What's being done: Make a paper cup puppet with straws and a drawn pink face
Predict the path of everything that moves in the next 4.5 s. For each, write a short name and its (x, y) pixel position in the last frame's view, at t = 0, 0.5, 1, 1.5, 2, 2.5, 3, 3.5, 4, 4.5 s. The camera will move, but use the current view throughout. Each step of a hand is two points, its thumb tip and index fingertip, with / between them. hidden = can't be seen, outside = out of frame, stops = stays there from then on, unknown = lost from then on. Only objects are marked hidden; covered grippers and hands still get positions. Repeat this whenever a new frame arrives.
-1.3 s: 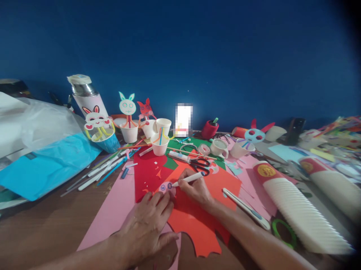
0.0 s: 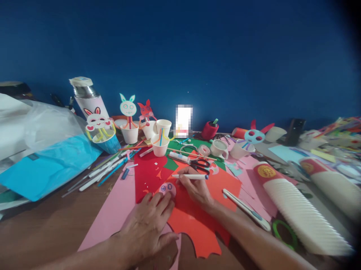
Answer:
right hand: (180, 176)/(179, 176) (177, 178)/(180, 180) (177, 177)/(179, 179) (176, 180)/(180, 183) (176, 179)/(178, 180) (177, 179)/(181, 183) (174, 184)/(178, 185) stops

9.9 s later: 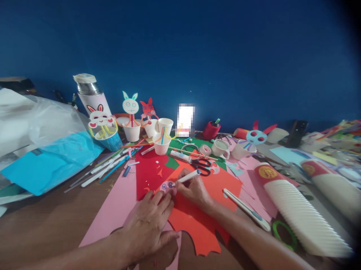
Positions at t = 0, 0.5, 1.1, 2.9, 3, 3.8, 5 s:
left hand: (181, 235)/(175, 201) (180, 234)/(175, 201) (179, 233)/(175, 200) (179, 233)/(175, 201) (179, 233)/(175, 201) (171, 232)/(174, 201) (177, 238)/(175, 202)

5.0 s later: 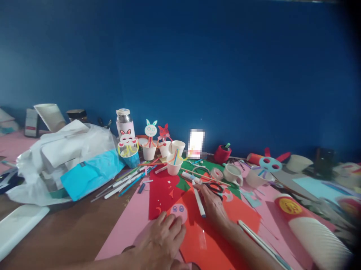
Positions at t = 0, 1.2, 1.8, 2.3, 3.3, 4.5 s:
white marker with blue end: (199, 202) (198, 203) (194, 203) (190, 205) (202, 190) (198, 201)
left hand: (188, 269)/(186, 227) (178, 238)/(182, 231) unknown
right hand: (202, 200)/(194, 188) (200, 203)/(192, 189) (198, 198)/(190, 191) (196, 197)/(189, 192) (192, 187)/(194, 192) (190, 203)/(192, 206)

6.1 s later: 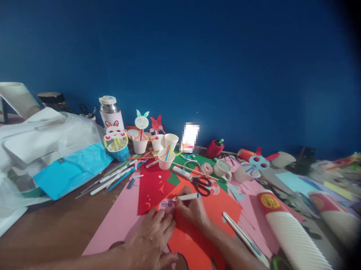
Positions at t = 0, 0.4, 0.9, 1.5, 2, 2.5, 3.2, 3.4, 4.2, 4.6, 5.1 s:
white marker with blue end: (187, 197) (187, 198) (186, 199) (188, 198) (186, 199) (184, 200) (185, 201) (185, 200) (193, 189) (193, 196) (187, 201)
left hand: (179, 258)/(177, 223) (181, 257)/(176, 223) (181, 258)/(177, 224) (180, 258)/(177, 223) (181, 257)/(177, 223) (180, 257)/(177, 223) (181, 258)/(178, 223) (181, 257)/(177, 223) (173, 268)/(175, 226) (176, 259)/(177, 221) (176, 256)/(176, 219)

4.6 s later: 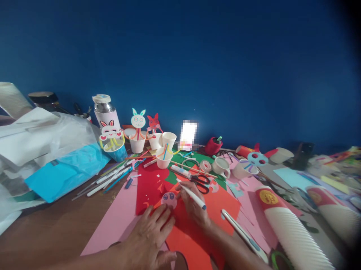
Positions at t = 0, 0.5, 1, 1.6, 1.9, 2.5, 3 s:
white marker with blue end: (192, 195) (185, 200) (186, 203) (186, 203) (190, 192) (187, 188) (188, 191)
left hand: (175, 258)/(176, 220) (175, 255)/(175, 218) (175, 249)/(173, 217) stops
right hand: (183, 189)/(180, 186) (174, 202)/(172, 192) (177, 197)/(173, 192) (178, 200)/(173, 197) (186, 189)/(182, 189) (178, 186)/(180, 188) (179, 188)/(181, 190)

